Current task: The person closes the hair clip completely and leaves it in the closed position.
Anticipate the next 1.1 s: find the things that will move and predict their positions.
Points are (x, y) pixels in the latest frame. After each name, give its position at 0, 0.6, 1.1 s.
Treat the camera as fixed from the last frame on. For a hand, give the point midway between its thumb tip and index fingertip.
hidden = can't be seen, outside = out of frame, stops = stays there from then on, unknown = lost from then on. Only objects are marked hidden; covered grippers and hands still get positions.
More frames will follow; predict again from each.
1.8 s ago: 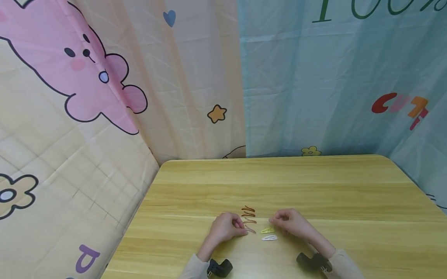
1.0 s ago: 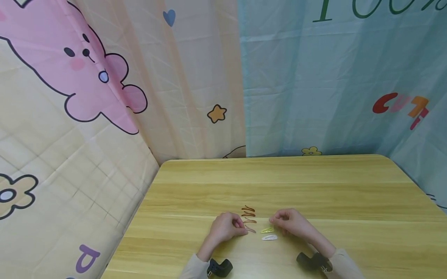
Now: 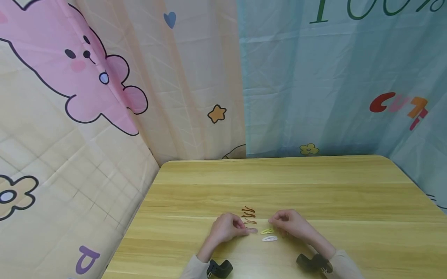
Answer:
right hand: (271, 226) (265, 229) (263, 231)

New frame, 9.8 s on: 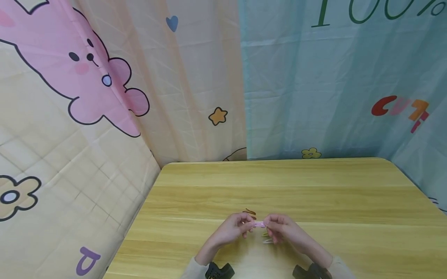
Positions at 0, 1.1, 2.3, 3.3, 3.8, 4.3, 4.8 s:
left hand: (254, 227) (247, 225) (244, 224) stops
right hand: (264, 228) (267, 223) (272, 229) (274, 230) (273, 228) stops

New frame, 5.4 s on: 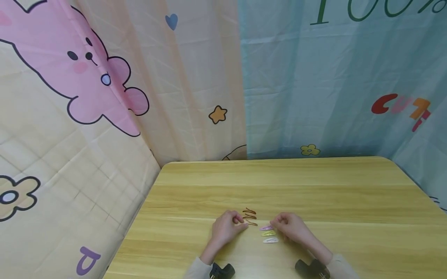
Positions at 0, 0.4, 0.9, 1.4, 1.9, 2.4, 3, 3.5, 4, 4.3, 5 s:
left hand: (244, 227) (244, 227) (243, 228) (244, 229) (248, 230) (252, 233) (253, 233) (253, 230) stops
right hand: (271, 225) (271, 226) (271, 225) (270, 225) (268, 224) (262, 226) (262, 231) (263, 229) stops

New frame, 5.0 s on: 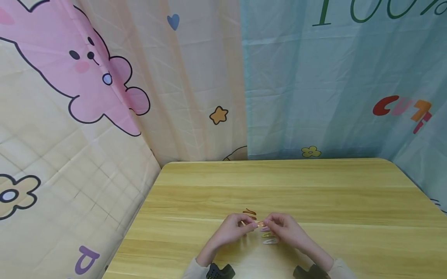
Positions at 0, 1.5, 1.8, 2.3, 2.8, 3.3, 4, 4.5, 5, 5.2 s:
left hand: (256, 229) (255, 225) (255, 224) (255, 224) (255, 224) (252, 228) (249, 230) (249, 229) (243, 225) (241, 224)

